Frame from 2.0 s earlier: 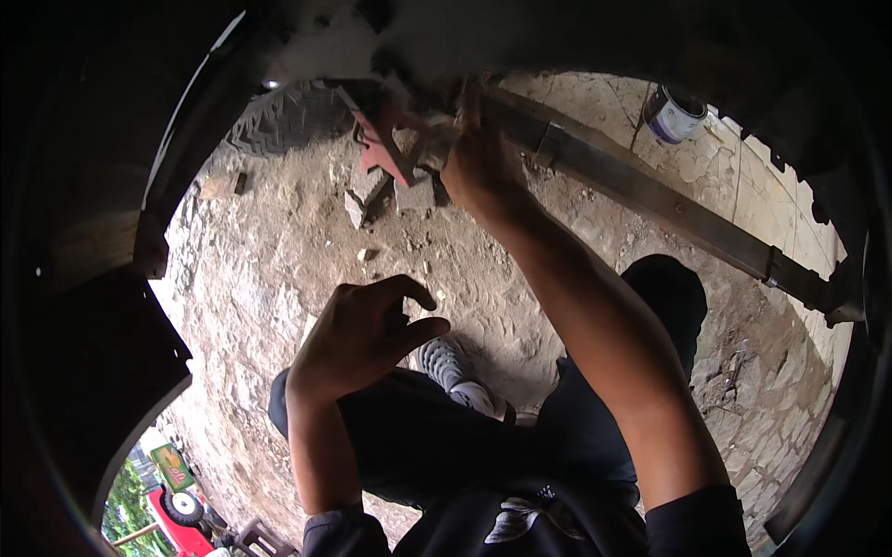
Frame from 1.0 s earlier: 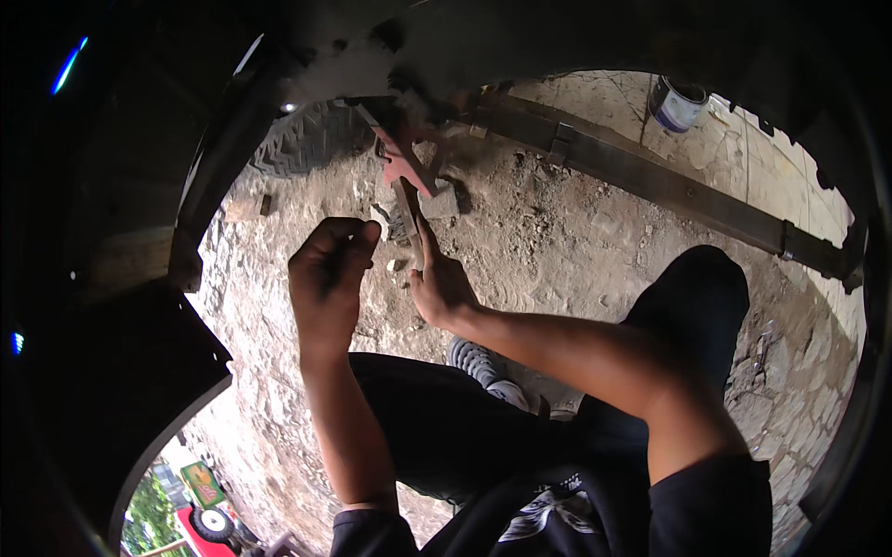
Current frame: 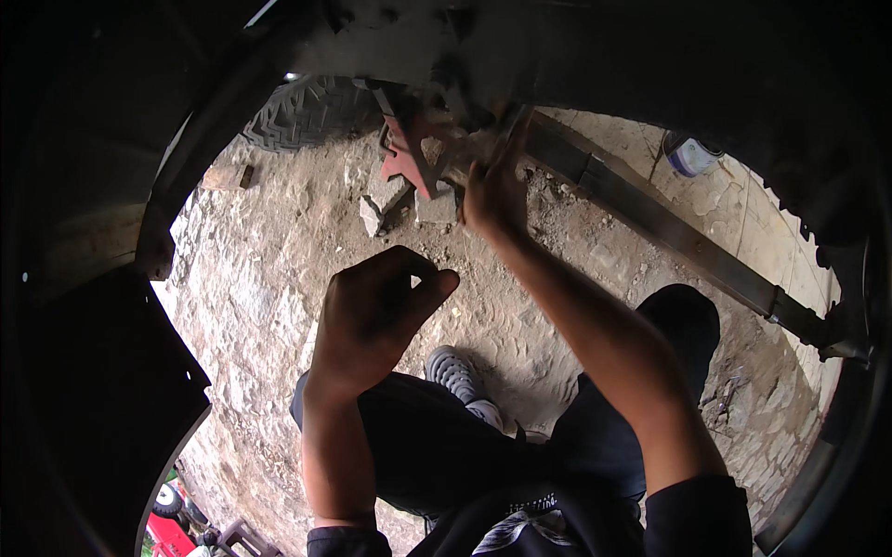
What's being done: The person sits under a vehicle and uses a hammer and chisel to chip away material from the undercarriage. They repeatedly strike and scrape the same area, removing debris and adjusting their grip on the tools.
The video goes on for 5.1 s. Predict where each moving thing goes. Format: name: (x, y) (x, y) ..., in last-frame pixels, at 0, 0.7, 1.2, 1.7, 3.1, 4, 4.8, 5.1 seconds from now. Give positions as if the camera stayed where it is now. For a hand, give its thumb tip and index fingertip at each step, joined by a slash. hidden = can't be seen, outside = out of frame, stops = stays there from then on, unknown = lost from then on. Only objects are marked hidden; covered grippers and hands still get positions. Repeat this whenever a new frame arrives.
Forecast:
wooden-handled wire brush: (509, 139) (526, 118) (509, 135) (518, 134) (521, 113) (504, 133) (510, 171) (546, 143)
left hand: (449, 280)/(434, 287) (444, 302)/(435, 306) (408, 270)/(398, 285) (449, 252)/(429, 264) (504, 288)/(477, 293) (431, 245)/(418, 251) (422, 237)/(412, 243) (452, 260)/(437, 251)
right hand: (484, 148)/(538, 112) (504, 151)/(538, 103) (489, 169)/(532, 115) (506, 191)/(539, 128) (506, 131)/(544, 102) (476, 165)/(521, 127) (506, 216)/(541, 173) (545, 172)/(563, 141)

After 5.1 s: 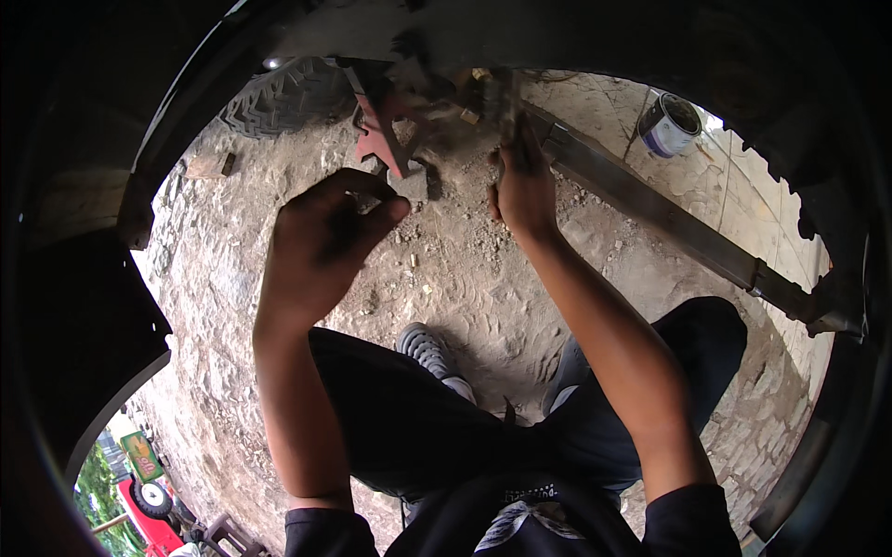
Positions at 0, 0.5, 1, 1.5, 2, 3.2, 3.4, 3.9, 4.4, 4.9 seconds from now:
wooden-handled wire brush: (505, 111) (460, 72) (463, 81) (454, 86) (445, 91) (460, 82) (464, 88) (489, 84) (493, 80) (472, 106)
left hand: (399, 207)/(386, 201) (400, 191)/(392, 186) (384, 224)/(392, 225) (367, 234)/(379, 236) (345, 242)/(359, 241) (328, 256)/(345, 252) (317, 259)/(334, 255) (339, 291)/(343, 273) (352, 297)/(355, 272) (399, 263)/(397, 251)
right hand: (503, 137)/(523, 110) (424, 89)/(428, 82) (435, 98)/(463, 60) (428, 95)/(475, 70) (406, 100)/(436, 85) (453, 82)/(483, 81) (438, 108)/(475, 100) (471, 95)/(510, 79) (482, 92)/(485, 98) (454, 138)/(501, 116)

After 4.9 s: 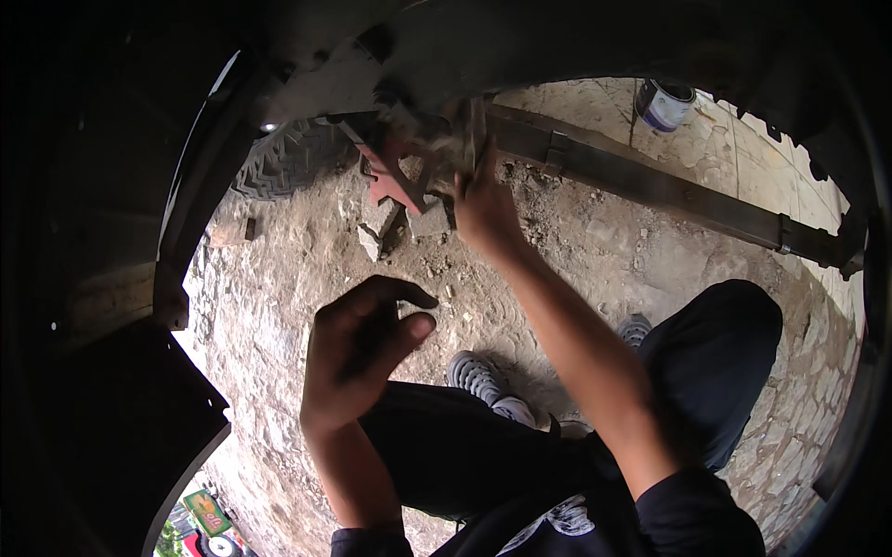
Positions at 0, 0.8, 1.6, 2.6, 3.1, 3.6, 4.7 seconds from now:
wooden-handled wire brush: (472, 135) (483, 266) hidden (487, 302) stops
left hand: (433, 310)/(429, 299) (458, 238)/(459, 251) (406, 236)/(415, 213) (404, 224)/(400, 215) (402, 211)/(391, 192) (380, 226)/(375, 192) (402, 240)/(380, 204)
right hand: (463, 169)/(503, 136) (489, 287)/(500, 257) (426, 229)/(414, 213) (424, 225)/(420, 200) (426, 212)/(420, 189) (453, 187)/(443, 170) (438, 219)/(425, 194)

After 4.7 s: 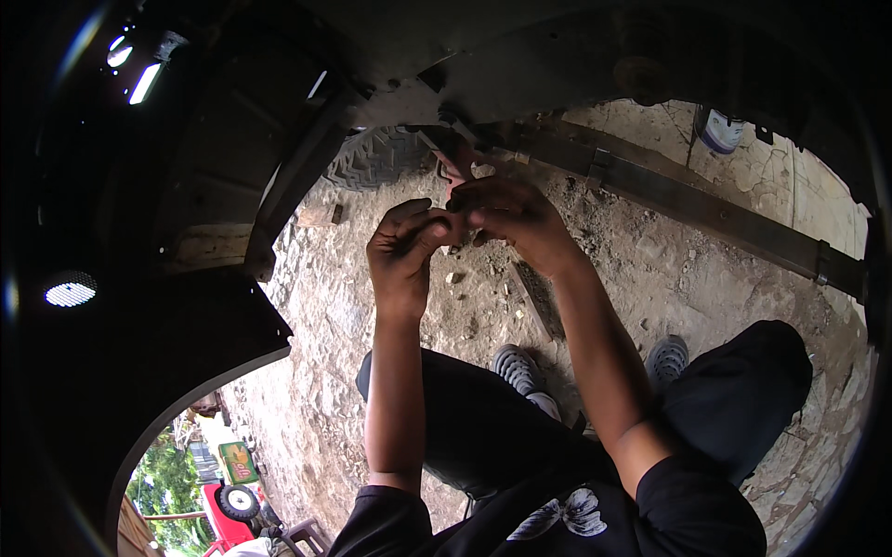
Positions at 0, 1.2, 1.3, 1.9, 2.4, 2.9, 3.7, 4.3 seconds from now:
left hand: (441, 231)/(428, 203) (461, 238)/(467, 234) (460, 235)/(467, 234) (473, 232)/(472, 220) (479, 239)/(478, 222) (475, 250)/(473, 234) stops
right hand: (469, 217)/(462, 198) (463, 228)/(460, 208) (465, 226)/(460, 204) (535, 144)/(539, 145) (510, 108)/(521, 107) (502, 114)/(517, 109) (498, 122)/(509, 121) (495, 118)/(506, 124)

